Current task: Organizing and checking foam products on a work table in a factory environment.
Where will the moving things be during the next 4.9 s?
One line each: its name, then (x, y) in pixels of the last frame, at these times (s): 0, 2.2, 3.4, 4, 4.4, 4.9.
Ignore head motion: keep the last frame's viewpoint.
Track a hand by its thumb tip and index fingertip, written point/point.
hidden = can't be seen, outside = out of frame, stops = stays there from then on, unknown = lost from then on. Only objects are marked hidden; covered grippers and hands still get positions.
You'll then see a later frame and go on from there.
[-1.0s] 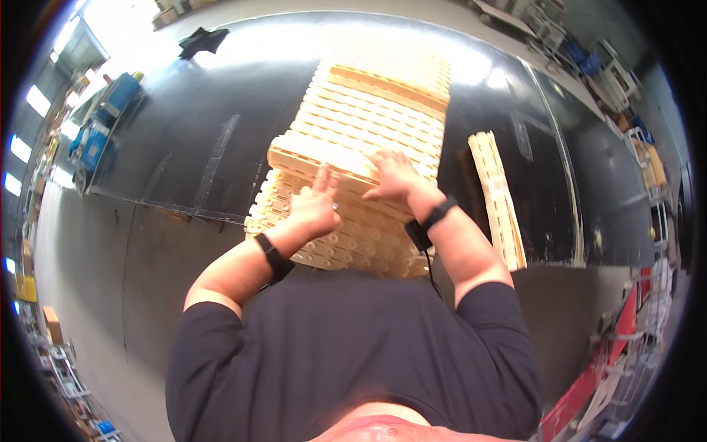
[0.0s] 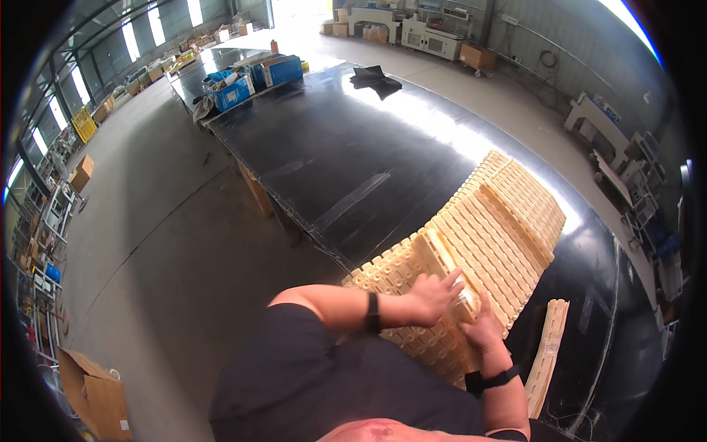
beige perforated mat: (464, 295) (496, 296) (536, 338) (547, 340) (544, 334) (544, 334)
beige perforated mat: (492, 260) (492, 260) (492, 260) (492, 260) (489, 283) (484, 284)
small white roll of stretch film: hidden (464, 313) (366, 213) (372, 221) stops
left hand: (436, 314)/(460, 282) (481, 306)/(470, 293) (390, 241)/(395, 224) (451, 262)/(466, 251) (380, 290)/(384, 260) (377, 281)/(369, 264)
right hand: (461, 323)/(484, 292) (479, 298)/(494, 278) (521, 342)/(552, 328) (515, 353)/(534, 340) (462, 368)/(490, 356) (468, 359)/(462, 356)

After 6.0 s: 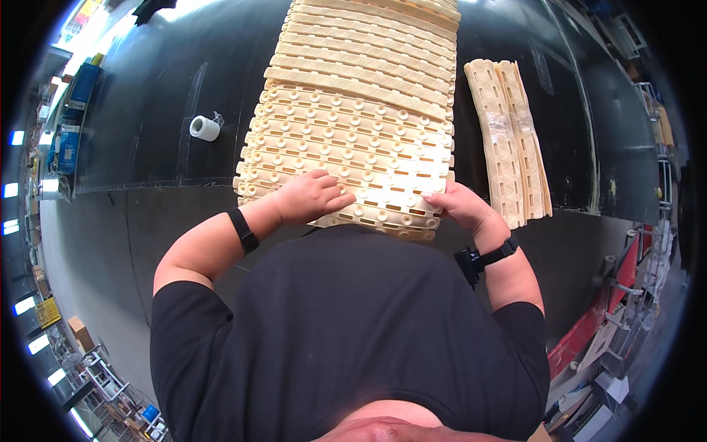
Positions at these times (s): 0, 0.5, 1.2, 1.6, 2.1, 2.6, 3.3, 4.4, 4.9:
beige perforated mat: (356, 116) (352, 130) (320, 5) (313, 50) (325, 91) (340, 82) (356, 72) (433, 37) (422, 26)
left hand: (332, 203)/(350, 196) (248, 201)/(252, 190) outside (267, 141)/(274, 130) (283, 169)/(279, 169) (287, 145)/(288, 138) (297, 138)/(293, 138) (300, 101)/(295, 90) (318, 86)/(314, 75)
right hand: (424, 198)/(416, 192) (425, 195)/(416, 192) outside (456, 109)/(454, 114) (407, 180)/(406, 168) (405, 170)/(401, 159) (401, 146)/(409, 141) (400, 110)/(399, 101) (382, 101)/(388, 74)

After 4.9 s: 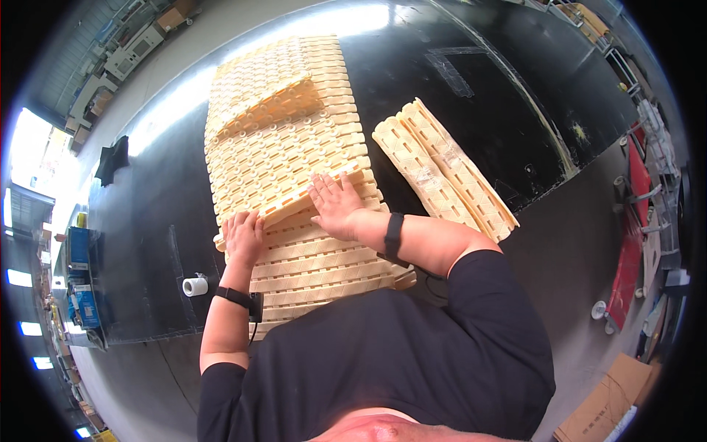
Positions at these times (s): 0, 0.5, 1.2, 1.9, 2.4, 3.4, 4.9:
beige perforated mat: (287, 166) (274, 147) (261, 138) (300, 258) (300, 239) (299, 191) (295, 241)
left hand: (262, 222)/(256, 212) (257, 164)/(242, 155) (255, 165)/(247, 147) (307, 282)/(281, 248) (244, 271)/(222, 262) (265, 177)/(245, 160) (226, 271)/(216, 247)
right hand: (316, 213)/(311, 185) (291, 174)/(282, 149) (294, 146)/(284, 126) (377, 274)/(349, 242) (373, 234)/(382, 197) (360, 170)/(368, 156) (325, 246)/(294, 219)

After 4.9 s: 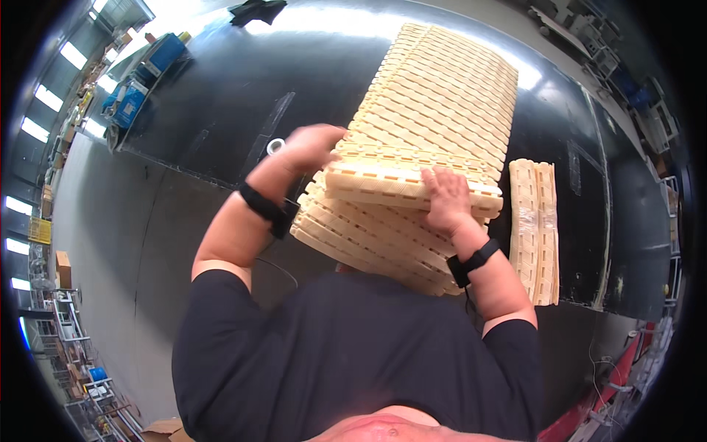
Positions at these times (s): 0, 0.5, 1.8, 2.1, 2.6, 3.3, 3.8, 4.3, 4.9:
beige perforated mat: (409, 186) (402, 206) (407, 213) (410, 214) (413, 177) (402, 201) (411, 175) (416, 186) (427, 189)
small white roll of stretch film: (276, 147) (293, 150) (416, 156) (415, 160) (418, 155) (402, 187) (389, 211) stops
left hand: (338, 160)/(344, 135) (291, 145)/(300, 144) (403, 184)/(409, 193) (396, 190)/(412, 200) (378, 187)/(395, 155) (423, 178)/(414, 167) (384, 218)/(394, 178) (384, 220)/(399, 186) (389, 221)/(398, 173)
right hand: (428, 209)/(424, 169) (411, 221)/(418, 190) (413, 218)/(419, 197) (427, 232)/(426, 212) (440, 182)/(440, 158) (417, 223)/(424, 193) (423, 200)/(431, 159) (425, 215)/(436, 181) (436, 208)/(466, 167)

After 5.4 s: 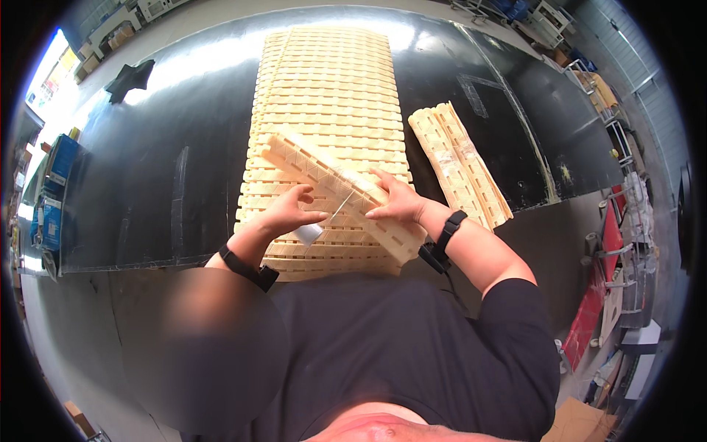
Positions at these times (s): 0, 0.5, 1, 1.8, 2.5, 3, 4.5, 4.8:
beige perforated mat: (347, 192) (366, 150) (358, 151) (365, 147) (447, 124) (467, 156) (478, 169) (478, 169)
beige perforated mat: (326, 122) (326, 122) (326, 122) (326, 122) (326, 122) (326, 122) (334, 167) (334, 160)
small white roll of stretch film: (308, 232) (336, 195) (347, 187) (333, 191) (253, 198) (205, 203) stops
left hand: (325, 214)/(308, 185) (348, 177)/(330, 167) (351, 177)/(334, 164) (341, 178)/(338, 184) (225, 211)/(217, 190) (277, 283)/(290, 256) (286, 285)/(289, 260) (288, 281)/(296, 244)
right hand: (370, 208)/(375, 162) (376, 181)/(383, 137) (379, 177)/(380, 137) (341, 149)/(351, 129) (447, 149)/(463, 107) (460, 183)/(481, 150) (408, 202)/(400, 189) (404, 201)/(393, 191)

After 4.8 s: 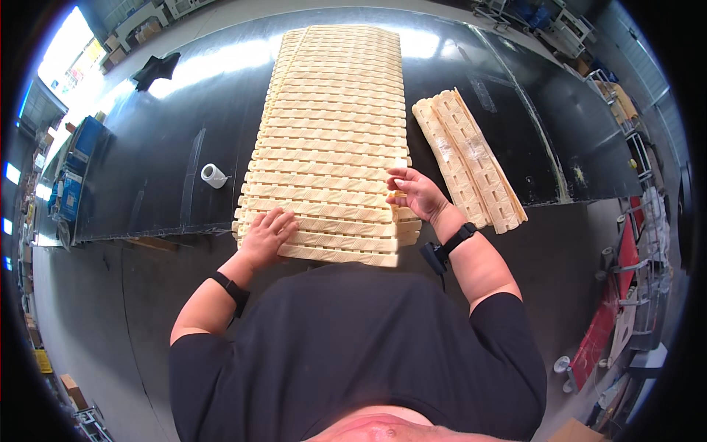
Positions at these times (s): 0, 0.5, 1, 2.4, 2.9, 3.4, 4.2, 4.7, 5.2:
beige perforated mat: (331, 138) (333, 139) (330, 137) (276, 14) (255, 124) (247, 199) (341, 120) (356, 116) (343, 142)
left hand: (284, 255)/(294, 219) (293, 256)/(293, 220) (300, 259)/(296, 221) outside unknown
right hand: (399, 181)/(390, 171) (398, 207)/(397, 212) (387, 184)/(388, 173) (376, 115)/(418, 71) (342, 107)/(346, 107) (293, 168)/(287, 184) (396, 137)/(411, 116) (394, 151)/(404, 122) (400, 185)/(408, 163)

